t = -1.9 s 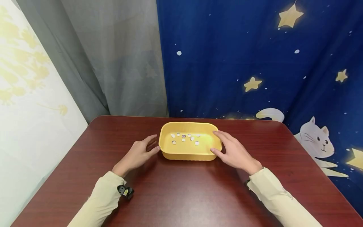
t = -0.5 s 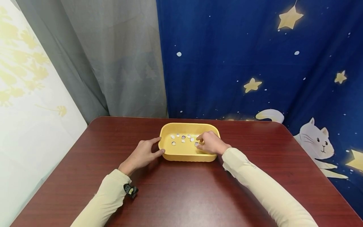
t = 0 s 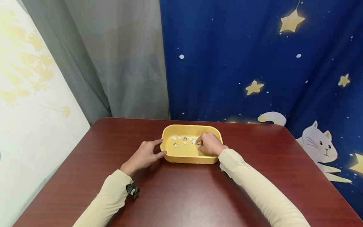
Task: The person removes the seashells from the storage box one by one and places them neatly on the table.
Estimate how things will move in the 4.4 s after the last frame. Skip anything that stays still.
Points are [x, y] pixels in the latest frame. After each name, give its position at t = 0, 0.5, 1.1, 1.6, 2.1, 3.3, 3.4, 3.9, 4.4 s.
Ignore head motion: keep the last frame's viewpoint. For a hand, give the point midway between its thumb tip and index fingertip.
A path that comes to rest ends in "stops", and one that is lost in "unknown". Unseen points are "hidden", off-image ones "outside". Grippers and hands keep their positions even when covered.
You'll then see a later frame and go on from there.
white seashell: [198, 146] [197, 146] [199, 148] [197, 147] [198, 148] [179, 170] [176, 173] [169, 179] [166, 178]
right hand: [194, 146] [194, 147] [196, 146] [195, 146] [195, 148] [174, 170] [172, 173] [166, 178] [164, 177]

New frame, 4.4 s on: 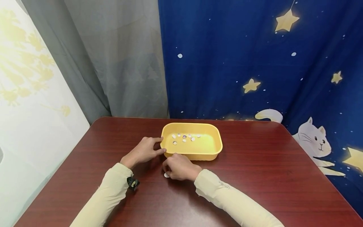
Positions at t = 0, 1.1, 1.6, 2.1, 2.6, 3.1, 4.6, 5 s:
right hand: [164, 174] [171, 158] [178, 141] [186, 136] [190, 134] [195, 132] [192, 135] [188, 138]

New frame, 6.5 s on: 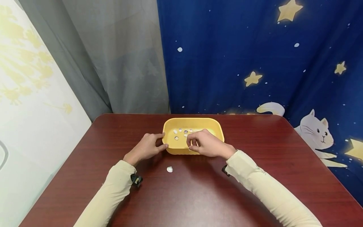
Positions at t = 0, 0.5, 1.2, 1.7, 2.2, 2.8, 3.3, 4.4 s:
small white seashell: [189, 148] [184, 161] [179, 170] stops
right hand: [186, 149] [180, 160] [176, 169] [174, 170] [173, 169] [177, 166] [187, 148] [190, 130]

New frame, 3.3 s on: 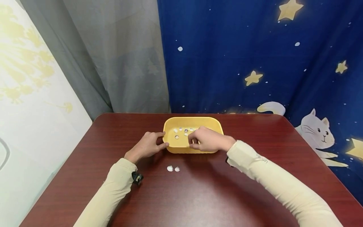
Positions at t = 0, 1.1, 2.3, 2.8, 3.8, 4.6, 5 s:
white and purple seashell: [195, 133] [195, 133] [193, 133] [195, 127] [193, 135] [191, 148] [189, 154]
right hand: [188, 147] [190, 130] [191, 132] [193, 125] [188, 135] [186, 147] [183, 154]

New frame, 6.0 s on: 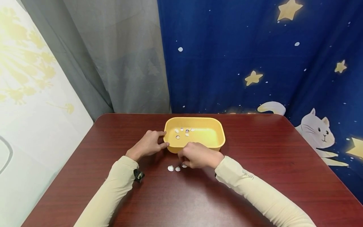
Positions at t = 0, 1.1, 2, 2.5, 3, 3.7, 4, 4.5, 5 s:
right hand: [181, 164] [180, 168] [183, 160] [186, 142] [187, 129] [190, 129] stops

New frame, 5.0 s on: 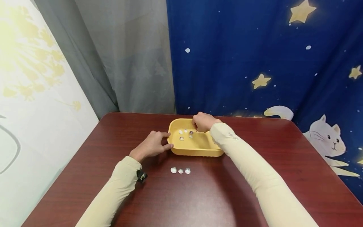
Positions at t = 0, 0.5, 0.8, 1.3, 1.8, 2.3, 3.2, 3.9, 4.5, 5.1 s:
small cream seashell: hidden [194, 130] [194, 133] [196, 137] [199, 144] [200, 153] [197, 168] [194, 171] stops
right hand: [195, 130] [193, 130] [191, 132] [192, 137] [194, 144] [195, 153] [194, 167] [192, 169] [192, 167] [193, 156]

